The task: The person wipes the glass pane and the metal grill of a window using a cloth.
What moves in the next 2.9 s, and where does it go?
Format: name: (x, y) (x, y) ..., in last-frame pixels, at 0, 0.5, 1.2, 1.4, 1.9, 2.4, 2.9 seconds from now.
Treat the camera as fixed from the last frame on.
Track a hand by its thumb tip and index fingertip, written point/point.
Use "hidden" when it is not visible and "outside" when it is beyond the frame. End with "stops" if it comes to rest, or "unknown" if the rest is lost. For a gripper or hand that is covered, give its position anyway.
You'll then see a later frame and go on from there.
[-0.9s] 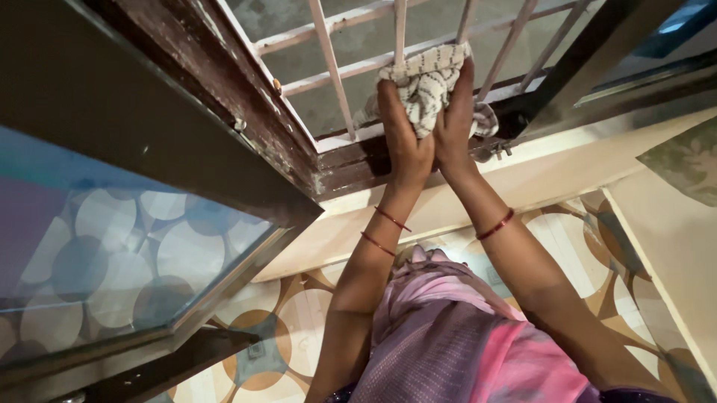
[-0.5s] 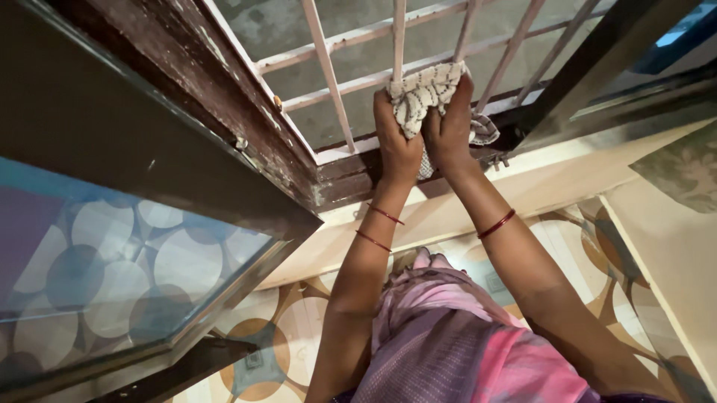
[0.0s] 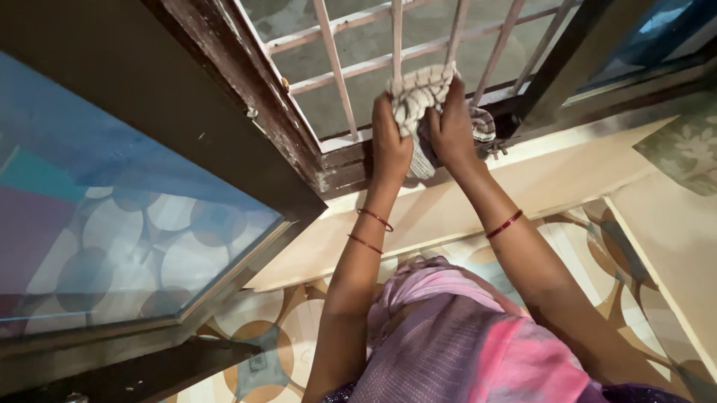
white cloth with dark stripes: (421, 96) (420, 86) (422, 83) (420, 81) (420, 120) (430, 43) (430, 41)
left hand: (405, 120)/(392, 90) (415, 99)/(383, 70) (413, 86)/(398, 69) (410, 90)/(395, 68) (416, 139)/(388, 112) (423, 75)/(381, 40) (429, 58)/(382, 35)
right hand: (432, 108)/(450, 71) (435, 89)/(445, 53) (436, 88)/(443, 61) (436, 86)/(445, 56) (448, 126)/(458, 89) (443, 48)/(473, 10) (429, 43)/(472, 12)

